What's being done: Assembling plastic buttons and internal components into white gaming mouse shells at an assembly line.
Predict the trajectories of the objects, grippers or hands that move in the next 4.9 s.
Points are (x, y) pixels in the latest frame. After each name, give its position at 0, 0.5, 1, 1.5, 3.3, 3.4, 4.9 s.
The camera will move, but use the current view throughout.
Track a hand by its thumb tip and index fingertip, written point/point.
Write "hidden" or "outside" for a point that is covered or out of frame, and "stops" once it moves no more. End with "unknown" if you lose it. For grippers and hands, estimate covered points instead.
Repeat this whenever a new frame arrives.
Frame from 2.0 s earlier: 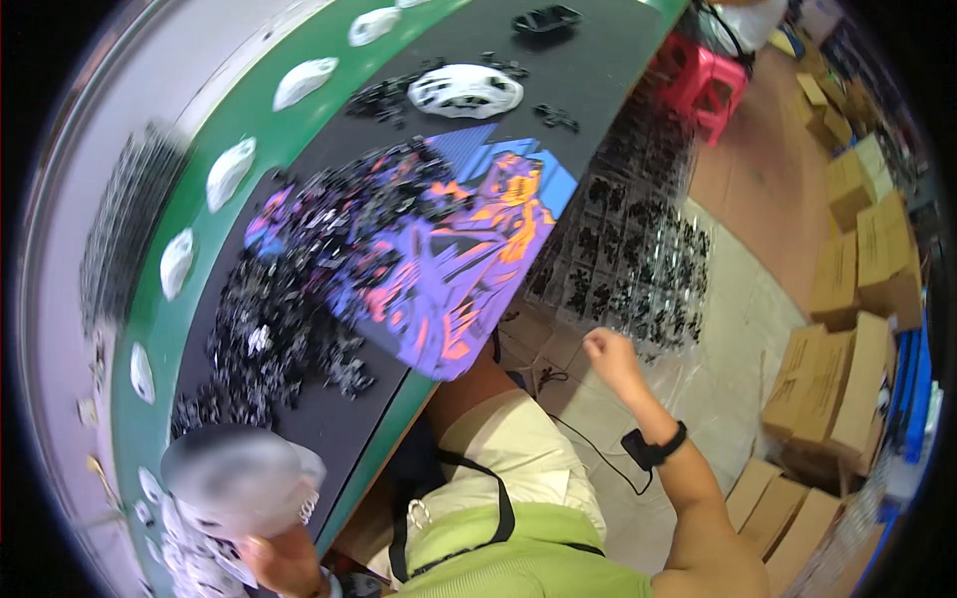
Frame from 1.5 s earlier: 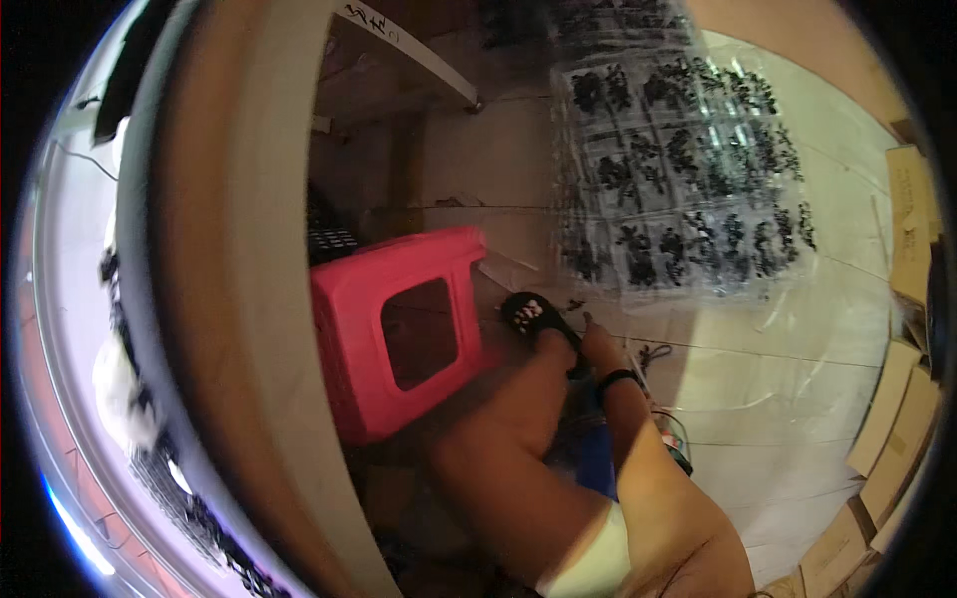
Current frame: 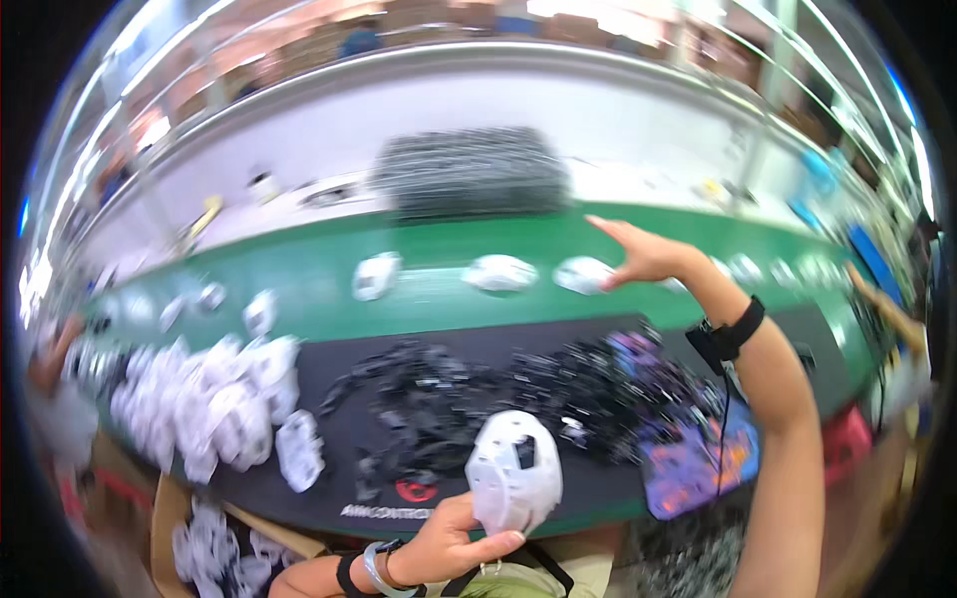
white mouse shell: (514, 471) (218, 560) (183, 537) hidden hidden hidden hidden
white mouse shell: (585, 275) (518, 222) (189, 523) hidden hidden hidden hidden
white mouse shell: (499, 274) (499, 274) (499, 274) (499, 274) (437, 451) (438, 448) (469, 488)
left hand: (519, 540)/(524, 520) (234, 573)/(243, 570) (175, 531)/(186, 519) (174, 552)/(172, 557) (355, 432)/(401, 435) (354, 439)/(395, 439) (431, 497)/(428, 459)
right hand: (607, 293)/(591, 224) (536, 252)/(525, 217) (203, 538)/(170, 502) (490, 283)/(472, 222) (443, 468)/(378, 438) (441, 463)/(382, 428) (429, 481)/(422, 467)

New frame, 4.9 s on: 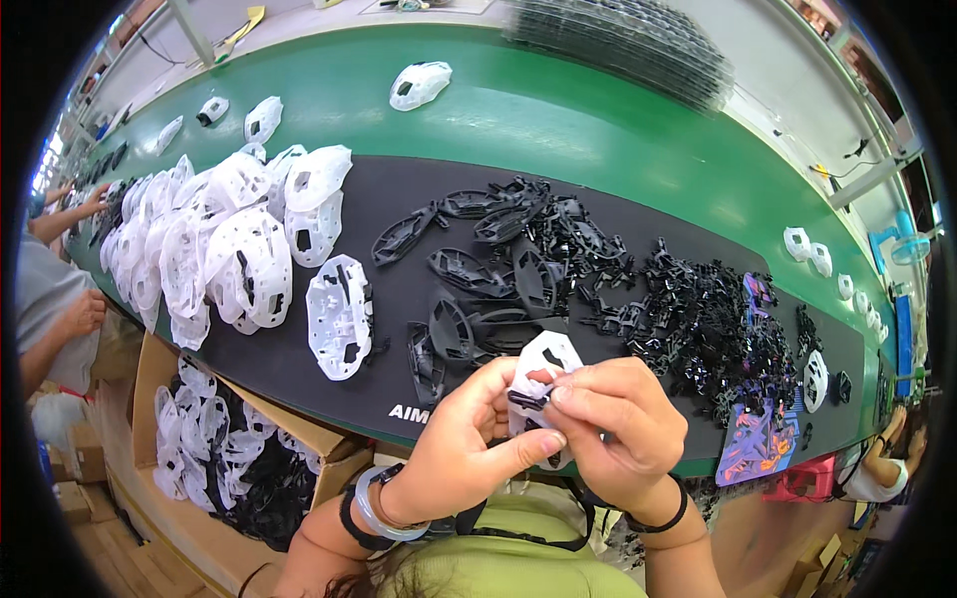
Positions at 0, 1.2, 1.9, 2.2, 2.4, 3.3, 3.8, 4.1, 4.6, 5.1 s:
white mouse shell: (544, 392) (535, 423) (537, 400) (533, 374) (520, 386) (517, 348) (522, 357) (492, 362) (469, 367) (501, 347)
small black plastic insert: hidden hidden hidden hidden (657, 369) (539, 375) (537, 388) (505, 399) (472, 392) (519, 378)
black mouse side panel: hidden hidden hidden hidden hidden hidden hidden hidden (578, 236) (525, 408)
left hand: (556, 436)/(551, 369) (520, 446)/(523, 409) (509, 400)/(522, 383) (513, 394)/(518, 354) (496, 396)/(508, 358) (494, 384)/(518, 348) (519, 394)/(519, 348) (491, 403)/(482, 357) (451, 391)/(453, 349) (499, 397)/(504, 350)
right hand: (551, 407)/(563, 393) (521, 462)/(553, 371) (597, 443)/(612, 383) (646, 397)/(634, 363) (662, 388)/(659, 362) (545, 393)/(565, 379) (540, 407)/(557, 330) (503, 416)/(522, 332) (592, 256)/(589, 229) (565, 391)/(564, 374)

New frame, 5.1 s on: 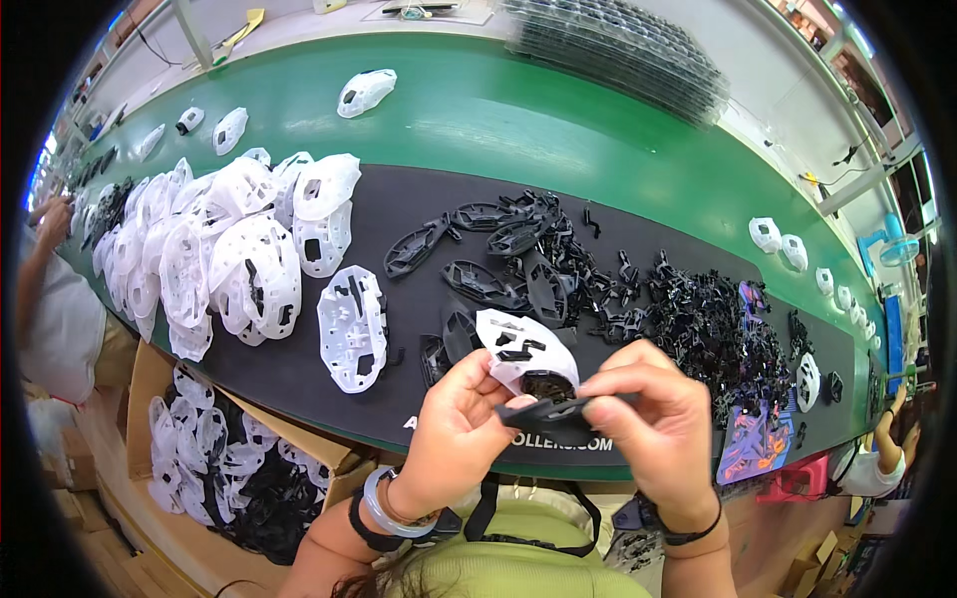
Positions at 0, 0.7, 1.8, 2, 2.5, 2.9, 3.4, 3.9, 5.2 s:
white mouse shell: (528, 356) (533, 374) (497, 216) (501, 119) (415, 108) stops
white mouse shell: (353, 329) (353, 329) (353, 329) (353, 329) (353, 329) (366, 330) (361, 337) (411, 366) (574, 416)
black mouse side panel: (556, 414) (542, 415) (478, 241) (490, 118) (396, 114) stops
left hand: (529, 405)/(531, 359) (532, 413)/(545, 373) (528, 236)/(533, 211) (508, 101)/(515, 105) (394, 276)/(383, 219) (365, 353)/(329, 302) (382, 375)/(370, 309) (397, 403)/(377, 302) (565, 437)/(562, 406)
right hand: (595, 397)/(594, 381) (569, 414)/(597, 402) (579, 459)/(589, 405) (651, 546)/(645, 518) unknown

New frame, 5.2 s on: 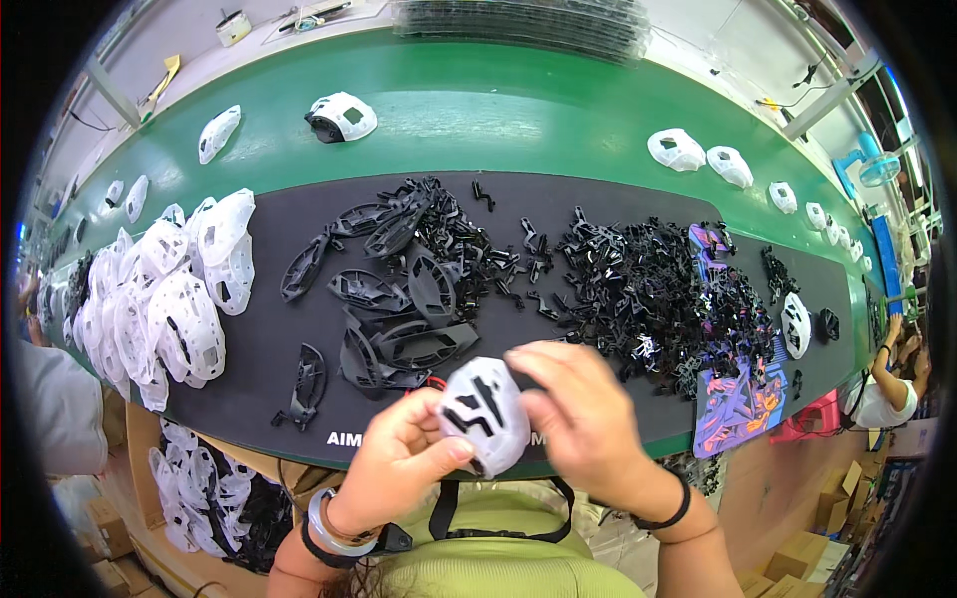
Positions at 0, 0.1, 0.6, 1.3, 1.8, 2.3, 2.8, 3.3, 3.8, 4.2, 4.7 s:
white mouse shell: (484, 416) (463, 401) (447, 378) (418, 393) (444, 394) (457, 375) (445, 374) (441, 377) (317, 381) (357, 368) (420, 355)
small black plastic insert: hidden hidden hidden (617, 380) (634, 356) (493, 393) (477, 403) (458, 415) (330, 398) (388, 397) hidden
black mouse side panel: (431, 289) (431, 289) (431, 289) (431, 289) (431, 289) (431, 289) (431, 289) (431, 289) (426, 274) (422, 365) (422, 415)
left hand: (467, 444)/(467, 407) (449, 430)/(448, 398) (444, 412)/(431, 370) (420, 421)/(403, 371) (445, 428)/(435, 375) (480, 424)/(466, 363) (466, 433)/(453, 375) (444, 417)/(438, 379) (322, 409)/(310, 368) (377, 416)/(348, 355) (425, 435)/(406, 372)
right hand: (524, 402)/(523, 353) (579, 367)/(568, 339) (578, 351)/(577, 316) (623, 395)/(630, 367) (636, 356)/(645, 341) (510, 403)/(520, 387) (482, 414)/(494, 389) (460, 428)/(473, 339) (431, 293)/(435, 249) (443, 390)/(436, 356) (442, 426)/(452, 403)

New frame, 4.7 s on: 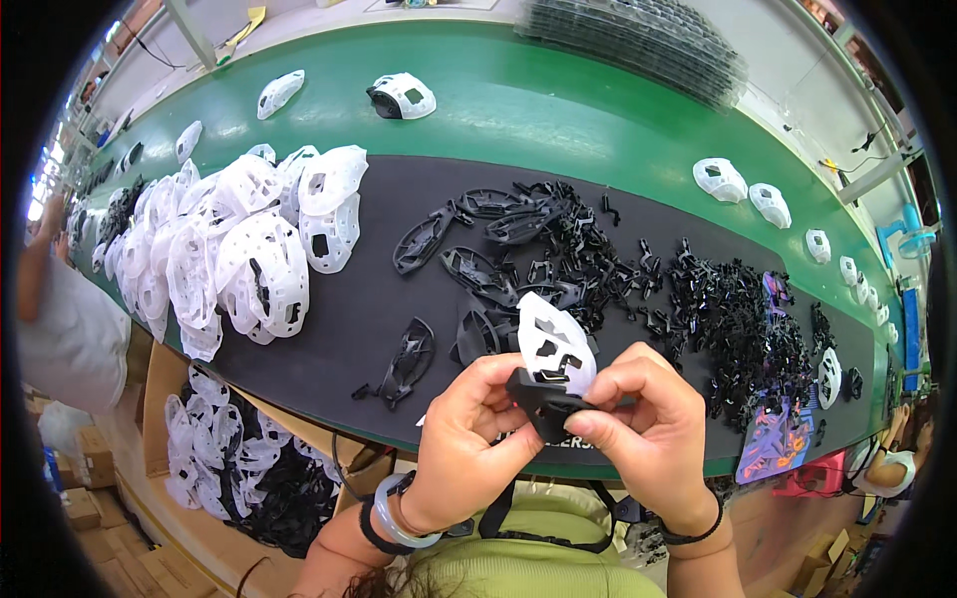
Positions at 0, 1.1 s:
white mouse shell: (555, 347) (568, 384)
black mouse side panel: (550, 405) (571, 434)
left hand: (543, 425)/(538, 361) (561, 458)/(562, 398)
right hand: (573, 418)/(588, 395) (582, 444)/(607, 425)

